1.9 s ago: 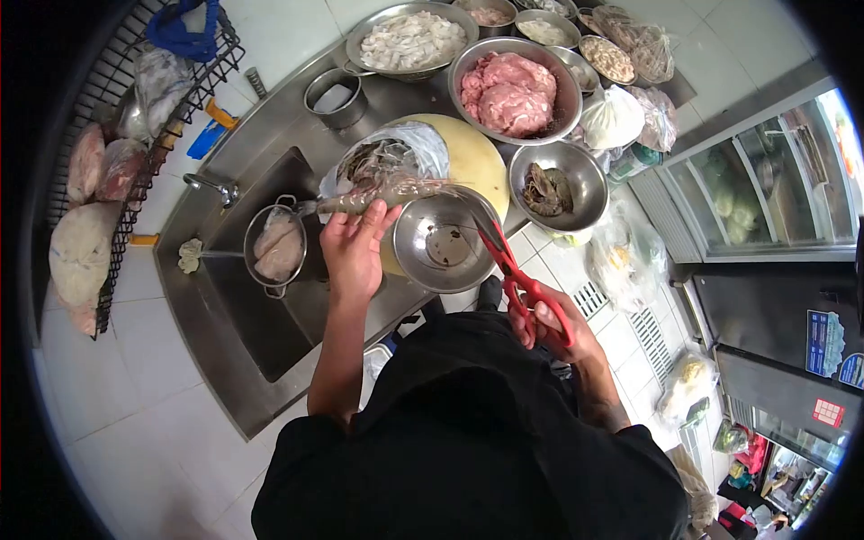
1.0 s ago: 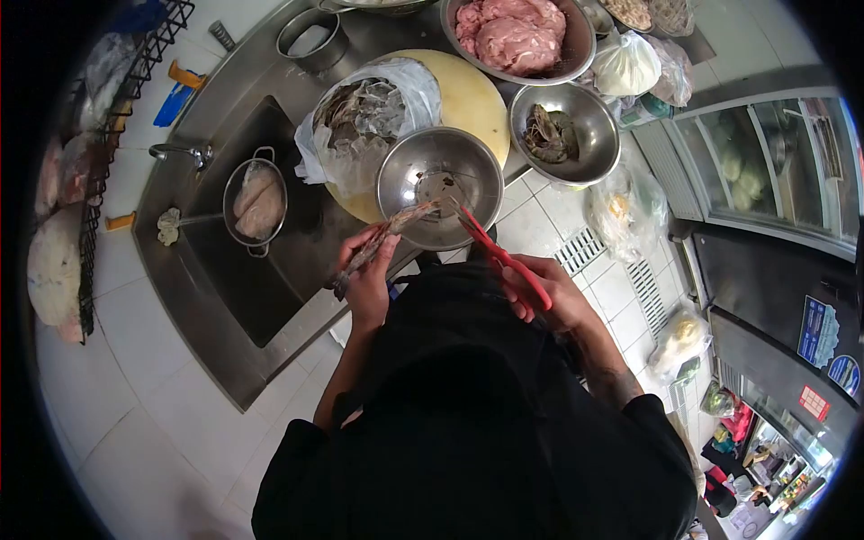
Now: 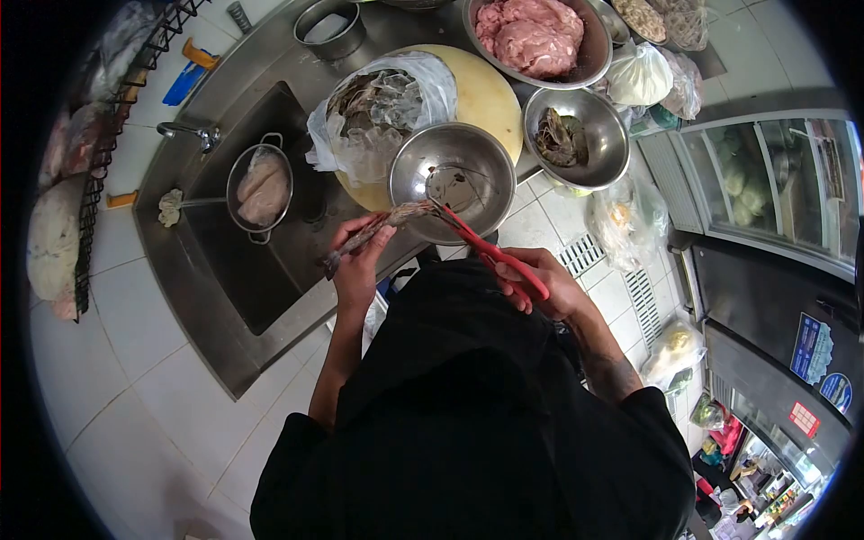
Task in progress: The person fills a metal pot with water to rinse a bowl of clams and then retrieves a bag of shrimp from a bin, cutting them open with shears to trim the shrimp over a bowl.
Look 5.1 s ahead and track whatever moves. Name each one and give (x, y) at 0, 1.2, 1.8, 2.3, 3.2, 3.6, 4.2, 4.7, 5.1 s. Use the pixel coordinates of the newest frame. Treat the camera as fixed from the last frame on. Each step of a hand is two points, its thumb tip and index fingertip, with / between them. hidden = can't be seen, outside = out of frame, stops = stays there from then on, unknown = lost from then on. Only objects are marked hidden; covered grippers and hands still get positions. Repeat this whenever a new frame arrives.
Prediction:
red kitchen shears: (486, 248) (498, 247) (510, 256) (619, 228) (617, 222) (612, 220) (600, 217) (597, 217) (560, 226)
long raw shrimp: (375, 227) (378, 214) (377, 213) (529, 114) (550, 131) stops
pale grey raw shrimp: hidden hidden hidden hidden hidden hidden hidden (358, 102) (348, 121)
left hand: (385, 226)/(375, 215) (375, 222)/(368, 214) (373, 219)/(369, 207) (553, 116)/(545, 113) (438, 205)/(446, 141) (354, 84)/(352, 81) (373, 78)/(363, 72) (375, 87)/(364, 86) (362, 128)/(358, 109)
right hand: (498, 263)/(485, 258) (518, 256)/(497, 266) (524, 272)/(510, 269) (615, 233)/(616, 226) (612, 229)/(610, 221) (608, 225)/(608, 218) (595, 226)/(595, 220) (592, 226)/(596, 217) (573, 257)/(554, 243)

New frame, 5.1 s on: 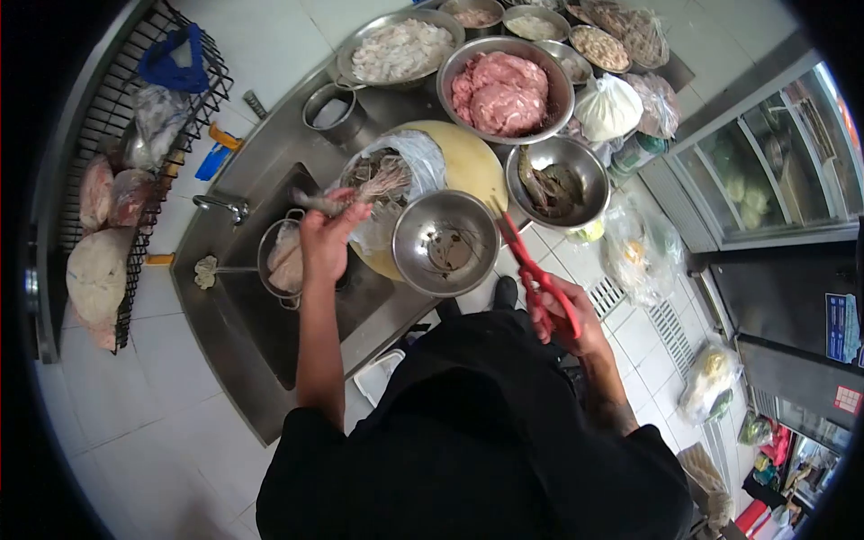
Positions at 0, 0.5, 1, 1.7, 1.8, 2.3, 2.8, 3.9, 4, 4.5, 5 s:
red kitchen shears: (528, 263) (488, 293) (490, 301) (558, 269) (588, 261) (603, 282) (600, 266) (591, 285) (588, 285) (586, 271) (577, 274)
pale grey raw shrimp: (354, 197) (406, 281) (407, 294) (422, 238) (465, 219) (533, 180) stops
dark striped raw shrimp: hidden hidden hidden hidden hidden hidden hidden hidden hidden (361, 172) (427, 222)
left hand: (358, 203)/(354, 188) (410, 280)/(405, 267) (401, 295)/(404, 286) (428, 241)/(425, 235) (470, 221)/(468, 218) (472, 178)/(468, 170) (344, 169)/(345, 162) (384, 148)/(397, 135) (384, 146)/(393, 133) (344, 158)/(342, 154) (383, 219)/(374, 215)
right hand: (542, 288)/(527, 279) (502, 305)/(491, 310) (507, 313)/(496, 314) (566, 285)/(554, 279) (591, 278)/(579, 272) (603, 280)/(595, 281) (598, 268)/(592, 267) (591, 288)/(585, 287) (589, 289)/(583, 288) (584, 277)/(579, 273) (577, 276)/(574, 273)

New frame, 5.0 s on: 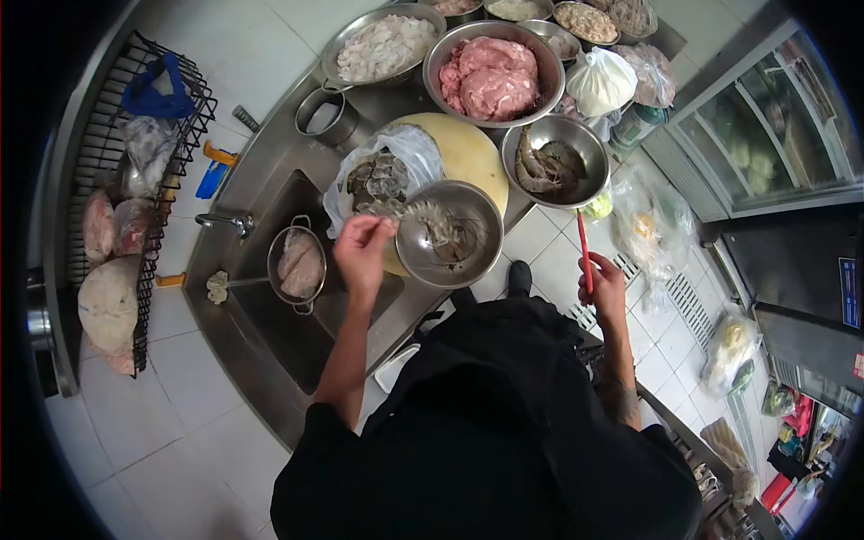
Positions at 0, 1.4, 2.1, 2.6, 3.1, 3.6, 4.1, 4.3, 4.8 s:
red kitchen shears: (585, 254) (592, 255) (533, 275) (502, 271) (498, 280) (501, 277) (499, 263) stops
dark striped raw shrimp: (425, 216) (447, 243) (421, 216) (421, 247) (422, 265) (417, 261) (425, 252) (424, 251) (410, 233)
left hand: (380, 218)/(371, 214) (437, 244)/(447, 228) (416, 240)/(406, 220) (413, 261)/(401, 244) (417, 274)/(406, 256) (408, 272)/(396, 257) (420, 262)/(409, 248) (422, 262)/(409, 248) (402, 248)/(396, 242)
right hand: (584, 257)/(581, 254) (592, 261)/(591, 256) (554, 295)/(537, 285) (518, 285)/(504, 288) (510, 294)/(502, 287) (514, 290)/(505, 289) (530, 257)/(492, 286) (527, 260)/(495, 283) (533, 261)/(508, 279)

